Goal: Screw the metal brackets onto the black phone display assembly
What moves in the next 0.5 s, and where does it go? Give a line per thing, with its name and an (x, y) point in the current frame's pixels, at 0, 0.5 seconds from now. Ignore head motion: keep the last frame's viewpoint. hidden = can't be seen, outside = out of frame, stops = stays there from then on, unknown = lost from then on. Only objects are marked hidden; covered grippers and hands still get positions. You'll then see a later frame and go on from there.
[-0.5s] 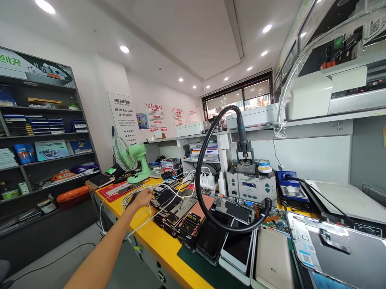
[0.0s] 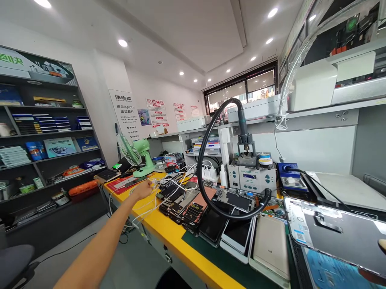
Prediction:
white charging cable: (154, 193) (185, 186)

